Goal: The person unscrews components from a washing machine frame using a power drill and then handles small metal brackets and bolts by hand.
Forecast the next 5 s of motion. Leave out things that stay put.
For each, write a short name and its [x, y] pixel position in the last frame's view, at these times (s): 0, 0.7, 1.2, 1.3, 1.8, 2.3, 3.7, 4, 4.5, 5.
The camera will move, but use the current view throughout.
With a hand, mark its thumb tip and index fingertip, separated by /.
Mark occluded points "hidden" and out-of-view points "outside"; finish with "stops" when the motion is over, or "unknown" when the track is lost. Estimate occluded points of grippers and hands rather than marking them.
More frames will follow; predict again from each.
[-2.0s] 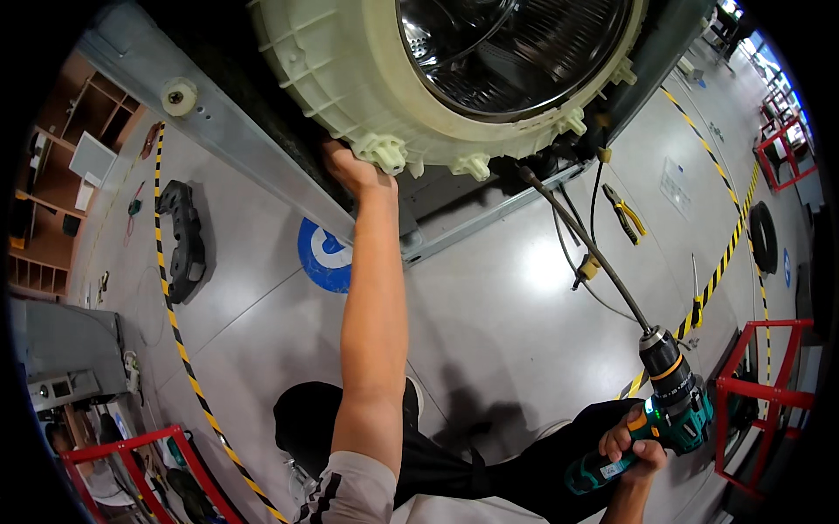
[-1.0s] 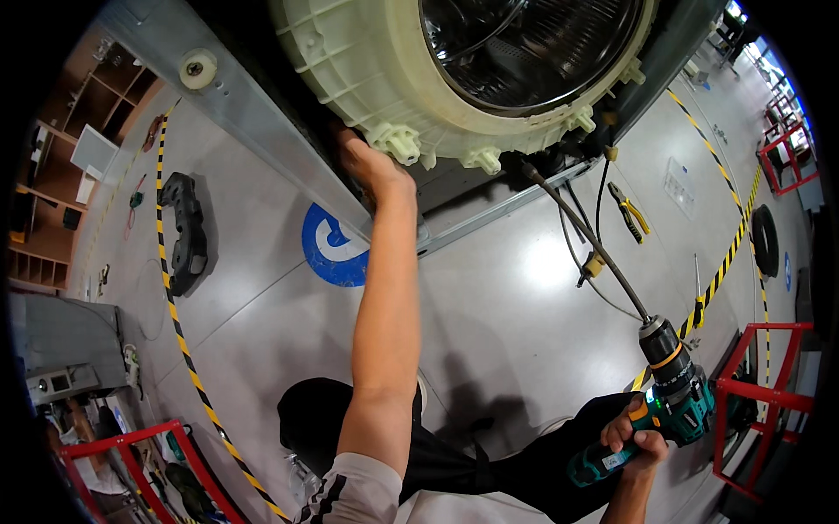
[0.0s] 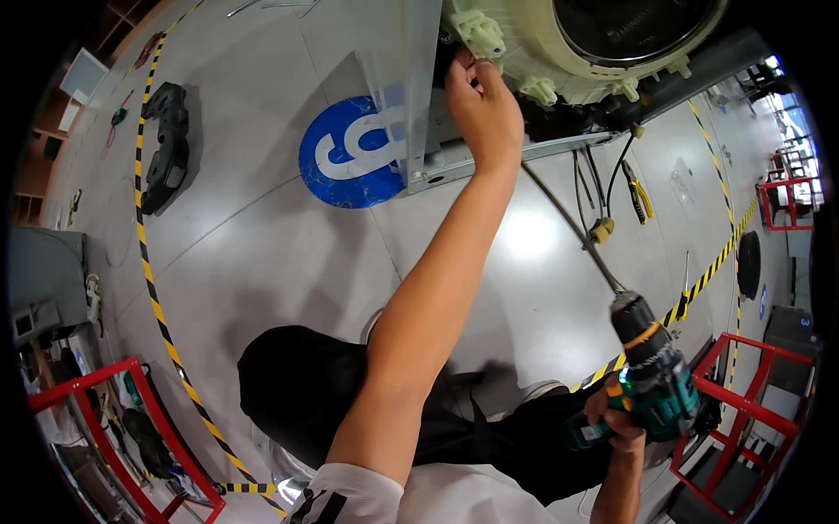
teal cordless drill with long extension bit: [654, 380] [557, 327] [556, 318] [556, 310] [558, 305] [556, 301] [559, 299] [561, 299] [567, 292] [570, 288]
left hand: [485, 64]/[481, 52] [541, 51]/[473, 40] [578, 47]/[460, 40] [575, 49]/[456, 36] [581, 52]/[463, 38] [576, 50]/[460, 39] [474, 67]/[460, 47] stops
right hand: [606, 414]/[610, 379] [514, 333]/[516, 307] [499, 322]/[508, 289] [502, 317]/[511, 286] [520, 308]/[517, 283] [500, 307]/[513, 278] [503, 312]/[511, 290] [500, 311]/[508, 293] [508, 304]/[517, 284] [508, 302]/[519, 279]

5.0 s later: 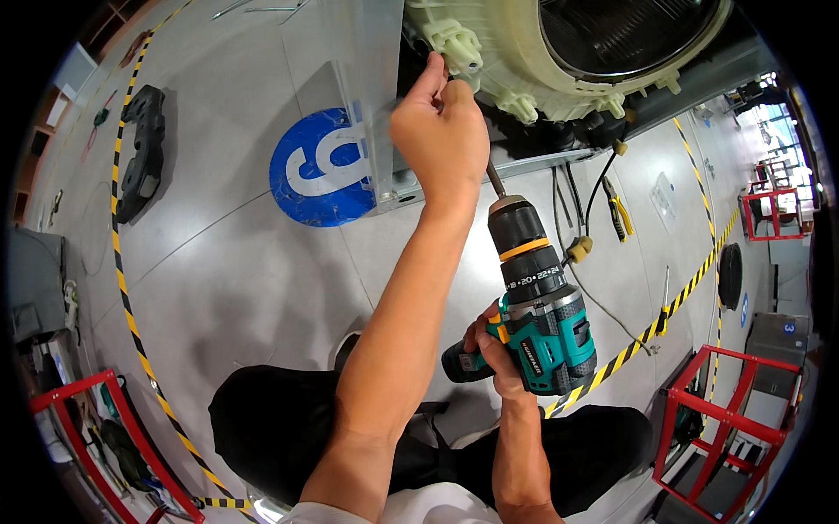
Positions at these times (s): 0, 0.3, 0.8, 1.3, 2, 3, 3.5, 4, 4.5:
teal cordless drill with long extension bit: [543, 322] [542, 320] [541, 317] [531, 319] [528, 318] [501, 283] [563, 376] [580, 365] [551, 426]
left hand: [452, 85]/[434, 57] [455, 86]/[436, 60] [452, 85]/[432, 59] [449, 84]/[432, 59] [447, 82]/[438, 62] [453, 87]/[439, 54] [496, 151]/[485, 118] [565, 202]/[564, 194] [549, 236]/[548, 219]
right hand: [476, 336]/[489, 312] [477, 333]/[490, 310] [477, 331]/[487, 310] [471, 330]/[481, 309] [472, 321]/[476, 312] [504, 329]/[514, 289] [592, 396]/[597, 359] [612, 384]/[615, 369] [596, 431]/[597, 414]

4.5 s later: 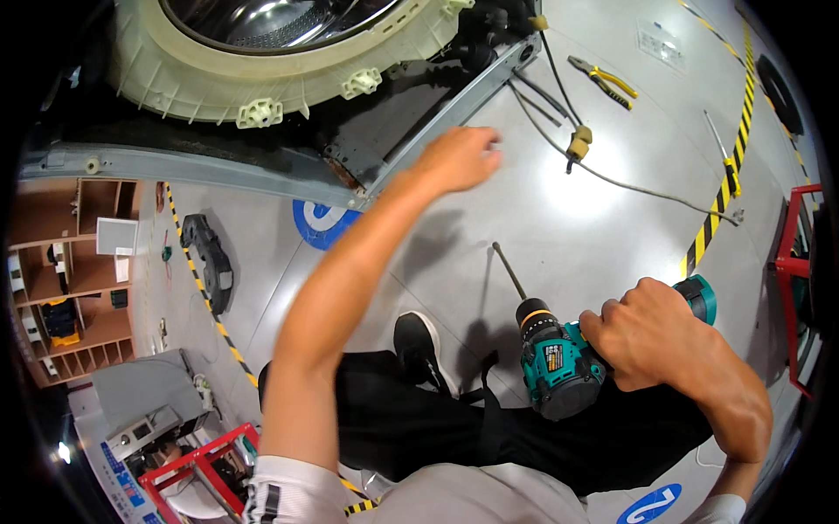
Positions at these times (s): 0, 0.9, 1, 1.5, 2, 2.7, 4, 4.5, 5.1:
teal cordless drill with long extension bit: [556, 358] [561, 355] [562, 354] [551, 341] [549, 357] [543, 330] [548, 362] [636, 376] [718, 510]
left hand: [489, 155]/[487, 138] [387, 124]/[357, 98] [395, 128]/[366, 103] [370, 129]/[354, 122] [367, 94]/[366, 83] [401, 90]/[396, 77] [434, 185]/[437, 185] [314, 266]/[321, 264] outside
right hand: [627, 354]/[619, 330] [620, 371]/[596, 329] [620, 370]/[595, 327] [603, 356]/[578, 317] [602, 367]/[581, 326] [586, 356]/[564, 301] [607, 353]/[605, 339] [678, 410]/[680, 365] outside

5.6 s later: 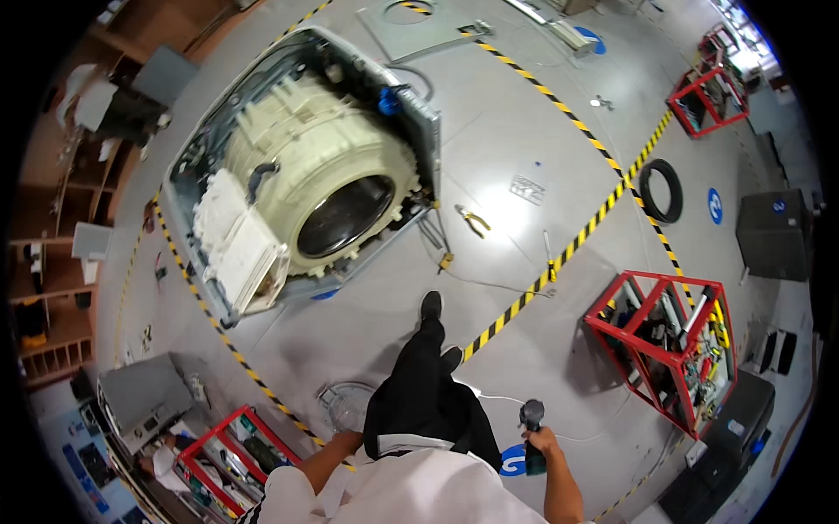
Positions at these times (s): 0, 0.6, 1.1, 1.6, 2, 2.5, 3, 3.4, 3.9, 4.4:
teal cordless drill with long extension bit: [532, 426] [610, 354] [756, 387] [741, 436] [732, 420] [720, 408] [717, 406] [712, 409] [716, 403] hidden
left hand: [360, 449]/[359, 443] [360, 400]/[355, 396] [431, 366]/[424, 363] [476, 340]/[468, 339] [496, 381]/[491, 383] [556, 418]/[547, 418] [557, 421]/[549, 421] [561, 421]/[554, 423] [556, 421]/[550, 421] [528, 429]/[526, 430]
right hand: [524, 435]/[529, 438] [576, 375]/[573, 369] [714, 396]/[710, 385] [727, 436]/[726, 428] [719, 418]/[718, 413] [708, 410]/[707, 404] [707, 401]/[699, 402] [699, 399]/[691, 404] [703, 397]/[695, 408] [706, 360]/[713, 356]

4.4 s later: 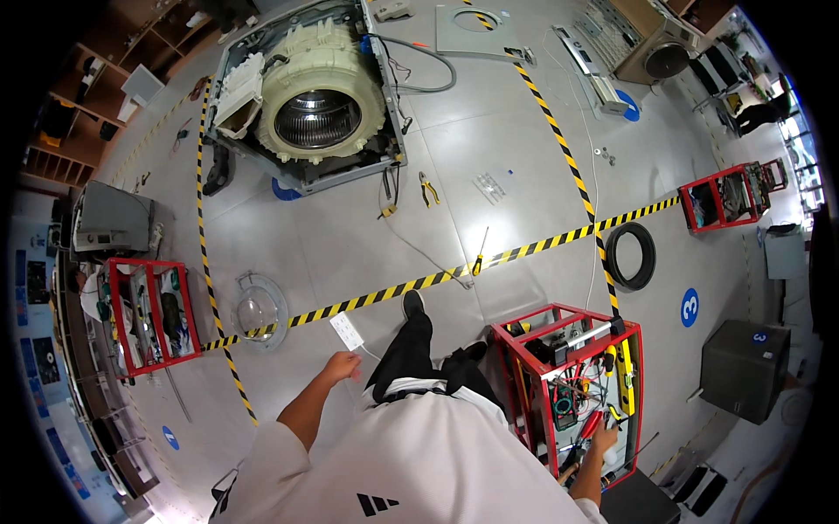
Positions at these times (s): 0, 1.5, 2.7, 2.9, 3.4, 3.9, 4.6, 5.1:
left hand: [359, 357]/[360, 361] [323, 331]/[323, 326] [316, 284]/[318, 288] [318, 285]/[318, 290] [327, 305]/[331, 309] [353, 370]/[358, 376] [345, 359]/[353, 366] [342, 382]/[351, 380]
right hand: [601, 420]/[613, 422] [518, 354]/[548, 356] [518, 342]/[535, 349] [516, 346]/[534, 350] [521, 357]/[534, 363] [539, 259]/[541, 263] [505, 269]/[510, 273] [425, 227]/[434, 228]

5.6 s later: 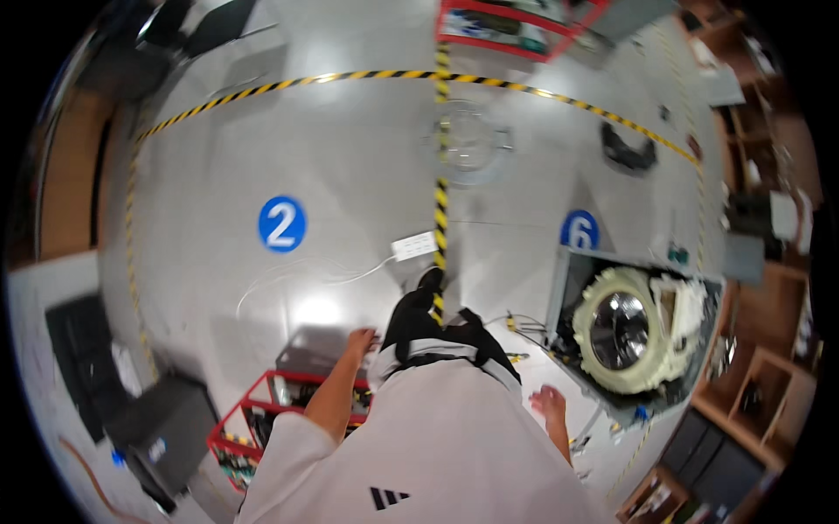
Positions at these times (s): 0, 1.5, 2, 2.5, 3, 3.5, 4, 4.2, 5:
left hand: [372, 328]/[377, 331] [529, 192]/[520, 195] [591, 109]/[581, 113] [617, 99]/[605, 99] [633, 85]/[625, 87] [647, 73]/[642, 74] [659, 78]/[651, 78] [656, 80]/[648, 79] [687, 136]/[681, 133]
right hand: [542, 387]/[539, 386] [578, 352]/[570, 353] [599, 275]/[593, 275] [611, 232]/[602, 233] [685, 230]/[679, 232] [642, 160]/[633, 161] [661, 165]/[654, 165] [661, 169]/[653, 170] [634, 196]/[627, 194]

